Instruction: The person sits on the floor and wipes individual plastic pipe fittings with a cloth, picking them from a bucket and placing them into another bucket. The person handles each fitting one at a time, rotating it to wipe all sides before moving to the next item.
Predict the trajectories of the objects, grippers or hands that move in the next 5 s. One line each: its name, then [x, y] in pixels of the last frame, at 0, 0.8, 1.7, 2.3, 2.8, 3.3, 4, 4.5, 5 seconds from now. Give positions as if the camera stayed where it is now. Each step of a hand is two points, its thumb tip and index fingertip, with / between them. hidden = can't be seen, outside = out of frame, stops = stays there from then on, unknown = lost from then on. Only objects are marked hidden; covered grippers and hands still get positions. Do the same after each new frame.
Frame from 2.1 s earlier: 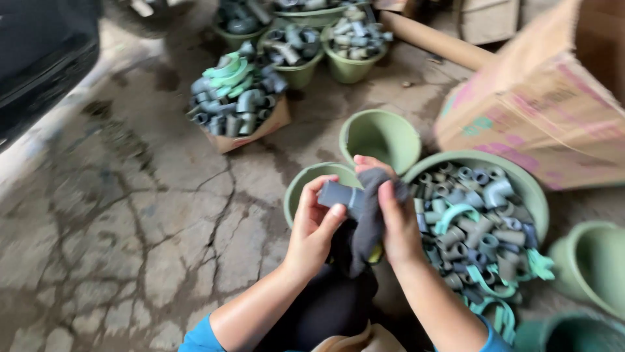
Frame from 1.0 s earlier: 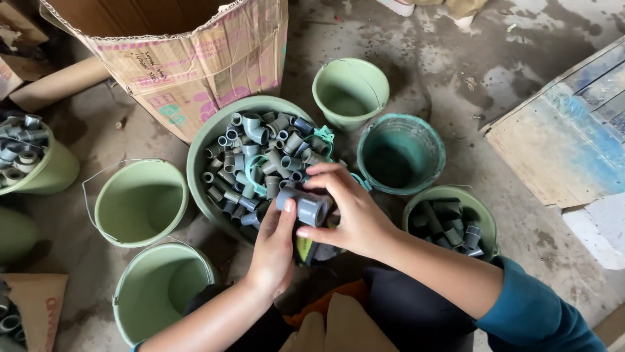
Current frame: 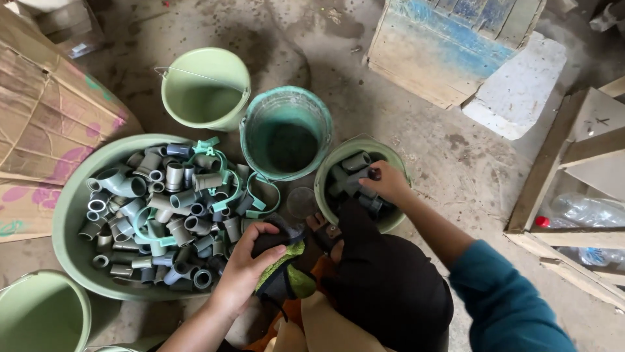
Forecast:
dark gray cloth with lime patch: [281, 259] [239, 249] outside [112, 335] outside outside [146, 225] [170, 215] [168, 215]
left hand: [282, 247]/[278, 237] [245, 257]/[224, 229] outside/[69, 335] outside outside outside/[105, 342] [88, 217]/[108, 216] [157, 243]/[142, 236] [160, 245]/[144, 232]
right hand: [360, 180]/[371, 168] [261, 211]/[256, 190] [92, 296]/[85, 291] [131, 288]/[112, 278] outside/[77, 307] [135, 348]/[133, 338] [134, 194]/[124, 207] [165, 179]/[158, 182] [162, 183]/[156, 183]

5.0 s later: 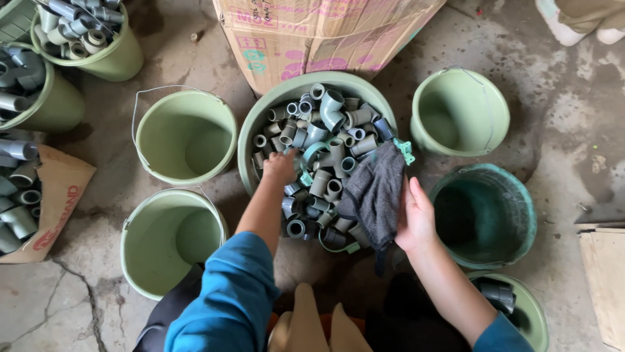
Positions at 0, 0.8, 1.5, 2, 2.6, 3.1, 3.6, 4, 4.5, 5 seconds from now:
dark gray cloth with lime patch: [376, 196] [336, 198] [314, 255] [358, 256] [343, 259] [347, 266] [341, 347] [345, 226] [352, 249] [350, 237]
gray-green pipe tee: hidden [290, 236] [288, 253] [342, 243] [324, 235] [334, 232] [329, 273] [317, 215] [296, 271] [312, 237]
left hand: [295, 171]/[295, 151] [295, 207]/[277, 194] [297, 240]/[282, 217] [322, 287]/[317, 250] [320, 257]/[313, 236] [312, 263]/[314, 234] [301, 315]/[308, 259] [327, 253]/[307, 235] [306, 253]/[307, 232] [304, 252]/[275, 205]
right hand: [410, 178]/[393, 164] [353, 199]/[341, 164] [290, 306]/[307, 215] [358, 235]/[352, 206] [307, 295]/[346, 208] [318, 275]/[327, 231] [347, 342]/[308, 301] [323, 249]/[351, 185] [346, 286]/[333, 201] [312, 264]/[342, 219]

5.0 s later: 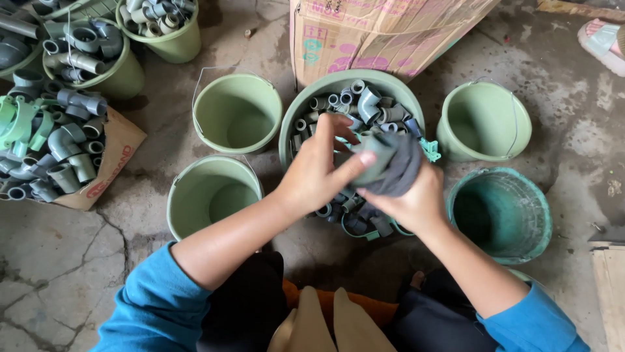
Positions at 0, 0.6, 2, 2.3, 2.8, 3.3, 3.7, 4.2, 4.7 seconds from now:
dark gray cloth with lime patch: [398, 168] [389, 245] [392, 199] [395, 251] [415, 217] [391, 193] [389, 202] [410, 189] [418, 189]
gray-green pipe tee: [371, 159] [376, 201] [364, 193] [372, 223] [371, 184] [357, 159] [367, 170] [340, 214] [339, 152]
left hand: [372, 157]/[348, 126] [373, 201]/[373, 174] [376, 220]/[372, 175] [360, 243]/[387, 209] [366, 196]/[383, 177] [355, 170]/[371, 141] [362, 170]/[381, 150] [358, 192]/[369, 194] [347, 119]/[347, 111]
right hand: [362, 191]/[394, 153] [366, 244]/[360, 210] [369, 219]/[373, 187] [376, 244]/[366, 224] [406, 199]/[393, 190] [371, 209]/[396, 161] [374, 212]/[380, 183] [384, 205]/[386, 204] [410, 189]/[427, 162]

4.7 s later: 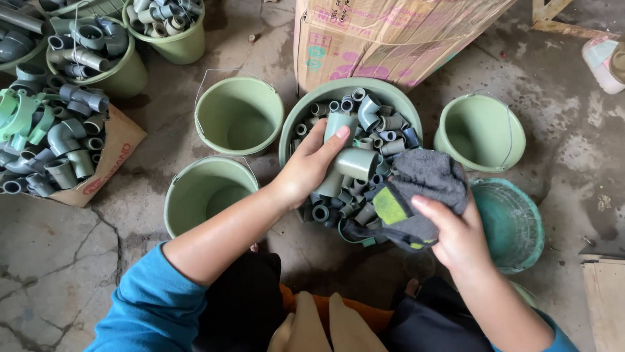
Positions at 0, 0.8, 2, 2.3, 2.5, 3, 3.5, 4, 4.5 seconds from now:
dark gray cloth with lime patch: [418, 196] [403, 210] [431, 189] [404, 205] [400, 210] [428, 216] [400, 219] [405, 192] [423, 199]
gray-green pipe tee: [342, 158] [365, 184] [349, 182] [366, 179] [371, 193] [344, 253] [365, 194] [378, 169] [386, 167]
left hand: [351, 126]/[350, 119] [364, 159]/[360, 149] [350, 215]/[343, 176] [350, 195]/[363, 160] [357, 214]/[364, 177] [355, 228]/[337, 281] [362, 184]/[375, 204] [382, 190]/[378, 161] [367, 164]/[387, 142]
right hand: [410, 196]/[427, 170] [369, 207]/[399, 199] [429, 187]/[441, 160] [401, 195]/[405, 170] [374, 213]/[395, 173] [403, 246]/[423, 244] [400, 184]/[398, 182] [391, 192]/[411, 158] [453, 167]/[440, 140]

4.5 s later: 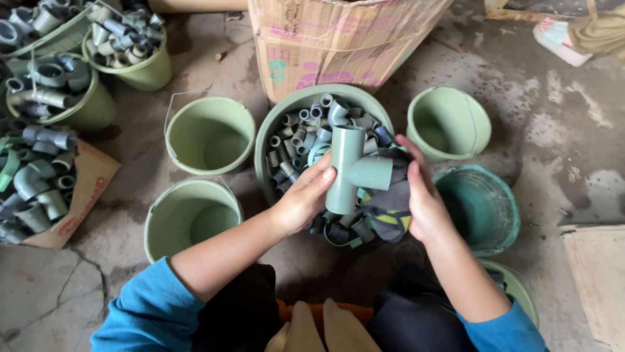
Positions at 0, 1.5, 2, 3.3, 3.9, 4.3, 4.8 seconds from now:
dark gray cloth with lime patch: [391, 198] [504, 298] [501, 266] [349, 180] [360, 185] [365, 223] [377, 215]
gray-green pipe tee: [352, 170] [473, 303] hidden hidden hidden hidden hidden
short blue-gray threaded pipe adapter: [300, 190] [300, 190] [300, 190] hidden [322, 180] [331, 218] [344, 212]
left hand: [333, 169]/[350, 146] [488, 315]/[516, 283] [494, 294]/[513, 249] [301, 194]/[301, 192] [324, 197]/[313, 169] [336, 225]/[340, 199] [341, 225]/[344, 217]
right hand: [414, 163]/[400, 138] [460, 294]/[475, 298] [508, 282]/[531, 253] [358, 183]/[353, 168] [373, 193]/[367, 167] [375, 190]/[347, 195] [406, 182]/[354, 181]

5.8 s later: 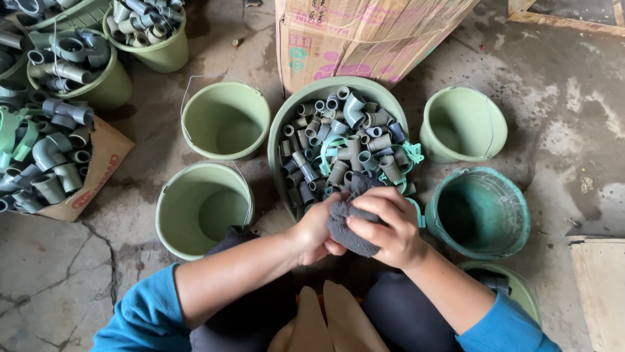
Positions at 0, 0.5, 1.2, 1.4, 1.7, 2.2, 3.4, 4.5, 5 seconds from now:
dark gray cloth with lime patch: [356, 220] [398, 214] [379, 228] [392, 222] [403, 206] [380, 219] [373, 206] [362, 277] [366, 218]
short blue-gray threaded pipe adapter: [366, 212] [370, 210] [358, 189] [365, 190] [359, 209] [352, 188] hidden hidden [342, 218]
left hand: [347, 188]/[350, 212] [344, 189]/[366, 201] [348, 206]/[355, 172] [354, 187]/[357, 166] [348, 179]/[351, 209] [367, 200]/[363, 185] [357, 209]/[350, 199] [335, 274]/[350, 277] [355, 233]/[350, 209]
right hand: [338, 230]/[346, 222] [397, 185]/[395, 188] [368, 215]/[369, 198] [371, 218]/[389, 205] [384, 210]/[383, 217] [373, 214]/[384, 197] [369, 188]/[378, 183] [358, 269]/[356, 256] [356, 208]/[359, 190]

